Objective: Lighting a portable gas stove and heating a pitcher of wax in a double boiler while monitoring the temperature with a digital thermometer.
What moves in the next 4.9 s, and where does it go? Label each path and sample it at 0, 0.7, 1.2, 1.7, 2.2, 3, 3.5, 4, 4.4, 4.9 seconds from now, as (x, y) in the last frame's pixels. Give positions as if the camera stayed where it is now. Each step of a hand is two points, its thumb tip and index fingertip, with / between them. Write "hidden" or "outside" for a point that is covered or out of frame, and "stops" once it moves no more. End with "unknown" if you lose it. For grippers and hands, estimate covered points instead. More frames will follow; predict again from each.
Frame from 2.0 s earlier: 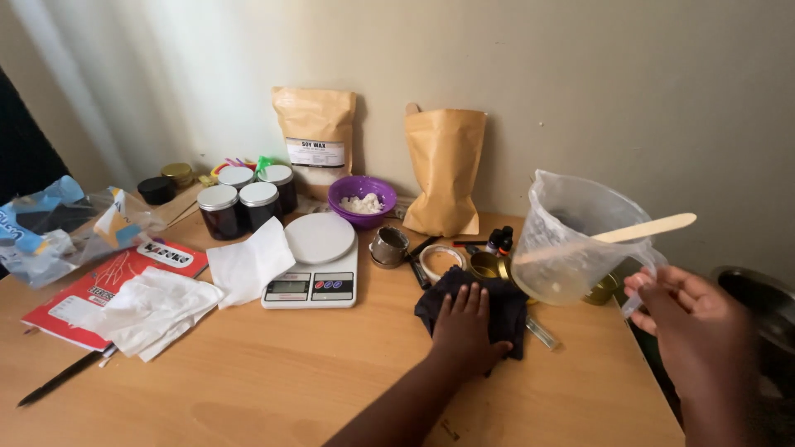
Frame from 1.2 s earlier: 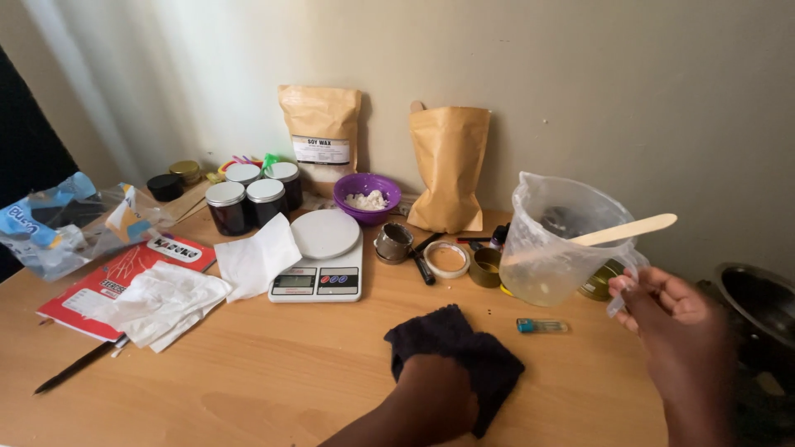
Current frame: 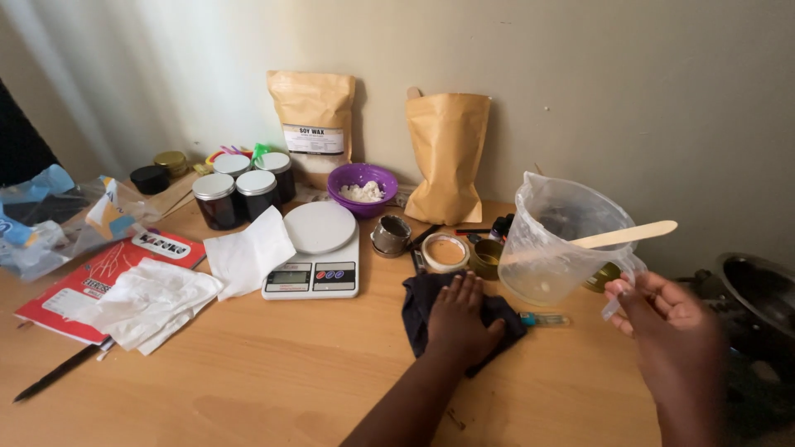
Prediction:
clear plastic pitcher with wooden stirrer: (559, 243) (508, 250) (496, 251) (500, 255) (506, 251) (515, 243) (532, 235) (532, 236) (517, 242) (528, 239)
black cloth: (460, 319) (396, 302) (394, 294) (387, 293) stops
left hand: (503, 322)/(479, 277) (436, 293)/(405, 260) (428, 279)/(402, 252) (406, 290)/(461, 277) (411, 288)/(466, 278) (402, 280)/(453, 268) (453, 278)/(444, 270) (452, 271)/(452, 277) (414, 272)/(470, 265) (430, 273)/(470, 286)
right hand: (624, 286)/(621, 279) (557, 289)/(559, 278) (542, 292)/(542, 283) (549, 298)/(549, 287) (548, 297)/(548, 288) (554, 299)/(560, 286) (567, 300)/(574, 291) (568, 300)/(575, 292) (557, 300)/(560, 289) (568, 301)/(575, 289)

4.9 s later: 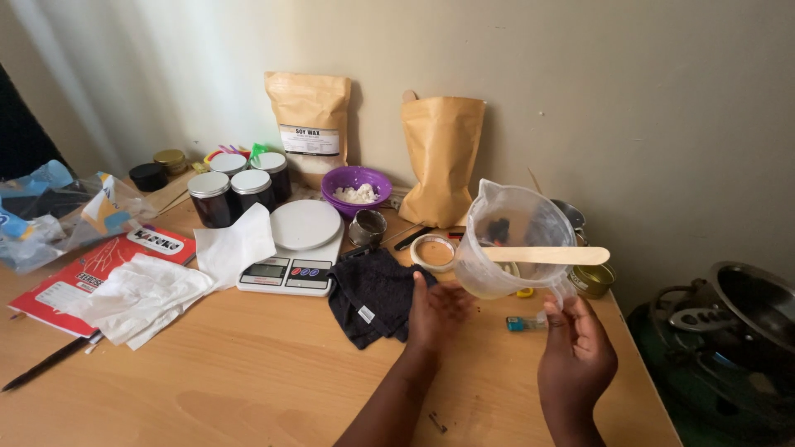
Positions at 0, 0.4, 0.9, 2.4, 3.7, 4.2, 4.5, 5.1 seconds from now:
clear plastic pitcher with wooden stirrer: (512, 243) (509, 247) (510, 247) (493, 253) (512, 253) (510, 250) (499, 254) (477, 264)
black cloth: (373, 294) (379, 292) (373, 336) (213, 362) (379, 301) (362, 313) (326, 358) (229, 344)
left hand: (416, 276)/(456, 290) (430, 303)/(393, 271) (387, 376)/(394, 346) (291, 359)/(241, 315) (429, 301)/(435, 290) (403, 319)/(400, 292) (368, 384)/(370, 345) (276, 344)/(269, 309)
right hand: (549, 306)/(557, 295) (547, 305)/(555, 296) (548, 306)/(558, 299) (533, 309)/(537, 299) (548, 309)/(555, 301) (547, 309)/(554, 300) (535, 311)/(536, 306) (514, 315)/(516, 308)

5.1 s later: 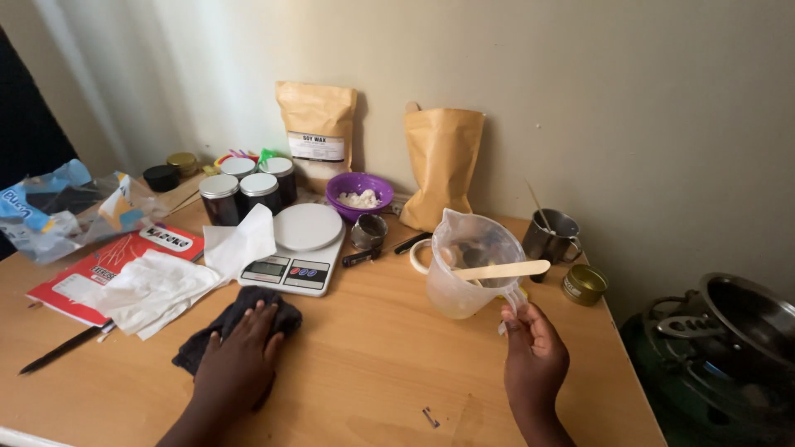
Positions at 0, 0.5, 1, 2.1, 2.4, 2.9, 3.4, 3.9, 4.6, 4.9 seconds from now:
clear plastic pitcher with wooden stirrer: (473, 266) (460, 272) (459, 273) (462, 272) (470, 268) (484, 260) (440, 274) (412, 277) (402, 282) (402, 283)
folded white paper towels: (152, 293) (152, 293) (165, 277) (453, 332) (451, 330) (441, 329) (392, 321) stops
left hand: (280, 337)/(274, 304) (266, 304)/(254, 279) (147, 289)/(141, 303) (409, 279)/(413, 284) (400, 309)/(407, 300) (466, 357)/(439, 313) (440, 340)/(378, 259) (422, 315)/(374, 240) (385, 337)/(353, 297) (381, 345)/(364, 317)
right hand: (507, 314)/(509, 308) (497, 315)/(505, 304) (500, 315)/(504, 307) (504, 312)/(507, 301) (511, 310)/(512, 305) (522, 309)/(522, 302) (483, 319)/(487, 307) (460, 329)/(464, 299) (432, 370)/(417, 338) (437, 366)/(421, 344)

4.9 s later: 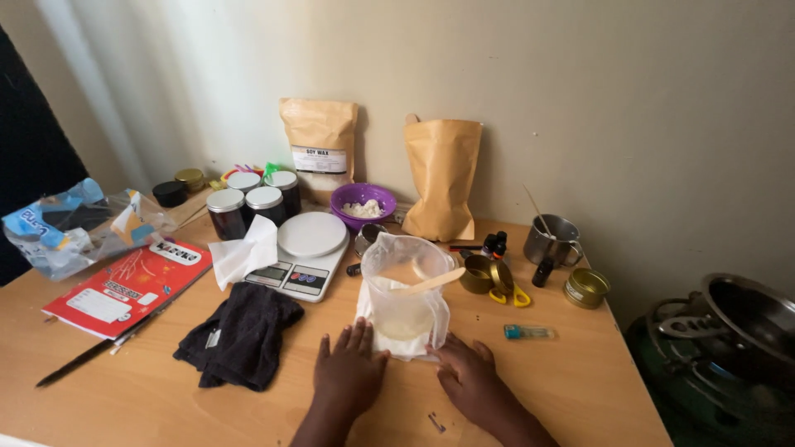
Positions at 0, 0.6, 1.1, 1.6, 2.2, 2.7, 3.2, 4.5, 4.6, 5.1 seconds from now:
clear plastic pitcher with wooden stirrer: (405, 288) (373, 283) (361, 280) stops
folded white paper towels: (401, 324) (372, 322) (352, 320) stops
steel pot with handle: (753, 322) (753, 322) (753, 322) (753, 322) (753, 322) (753, 322) (753, 322) (769, 310) stops
left hand: (386, 350)/(368, 322) (347, 338)/(331, 315) (371, 348)/(310, 319) (460, 350)/(419, 321) (454, 352)/(402, 323) (469, 352)/(465, 324) (530, 350)/(531, 348) (693, 345)/(690, 335) (688, 344)/(684, 334) (683, 348)/(674, 336)
right hand: (441, 370)/(425, 349) (483, 344)/(464, 320) (513, 316)/(498, 332) (532, 314)/(510, 347) (517, 310)/(501, 344) (595, 327)/(588, 324) (727, 333)/(732, 326) (725, 341)/(706, 322) (726, 332)/(700, 322) (691, 317)/(696, 339)

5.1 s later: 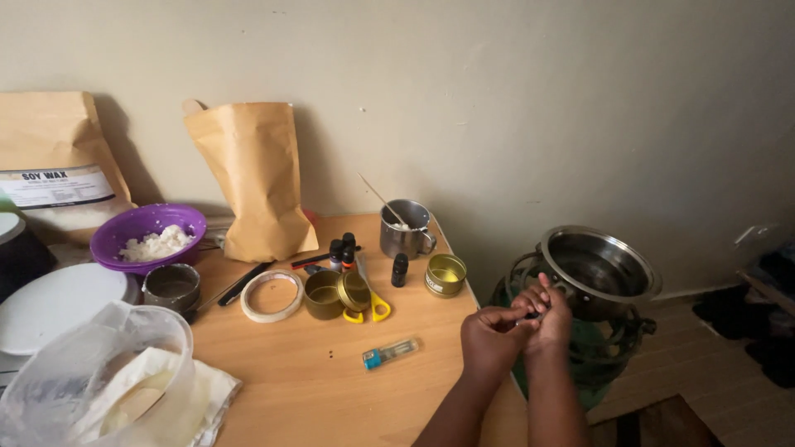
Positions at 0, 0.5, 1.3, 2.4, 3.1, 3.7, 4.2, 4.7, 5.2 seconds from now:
digital probe thermometer: hidden hidden hidden hidden hidden (247, 328) (467, 292) (531, 255) (528, 260)
steel pot with handle: (600, 268) (602, 271) (593, 276) (582, 281) (583, 278) (578, 281) (601, 280) (599, 271) (596, 269)
left hand: (538, 323)/(529, 311) (541, 326)/(532, 314) (438, 306)/(426, 278) (243, 330)/(224, 306) (207, 289)/(223, 297) (266, 349)/(250, 315) (461, 297)/(444, 286) (526, 253)/(513, 253) (533, 251)/(518, 252)
right hand: (541, 278)/(548, 300) (551, 281)/(552, 294) (571, 292)/(552, 281) (564, 294)/(548, 285) (565, 295)/(546, 285) (566, 300)/(547, 284) (565, 285)/(547, 289) (555, 288)/(542, 287) (562, 297)/(541, 283)

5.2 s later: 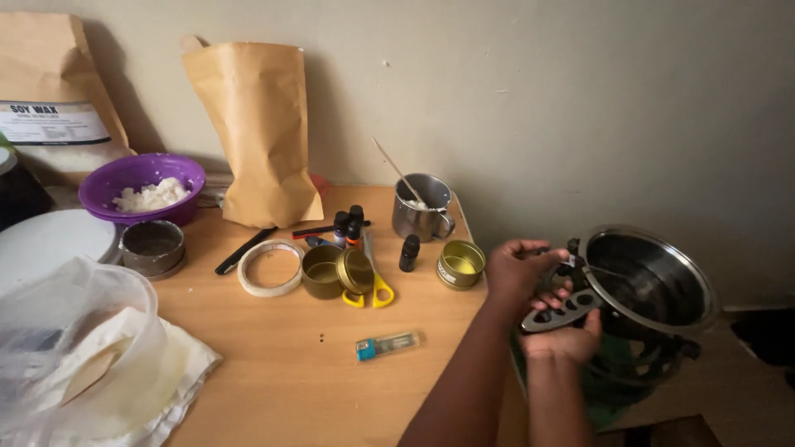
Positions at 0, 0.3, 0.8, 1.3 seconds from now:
digital probe thermometer: (562, 258) (567, 259) (572, 256) (555, 235)
left hand: (570, 249)/(551, 248) (572, 264)/(560, 253) (570, 251)/(566, 241) (539, 231)/(533, 228)

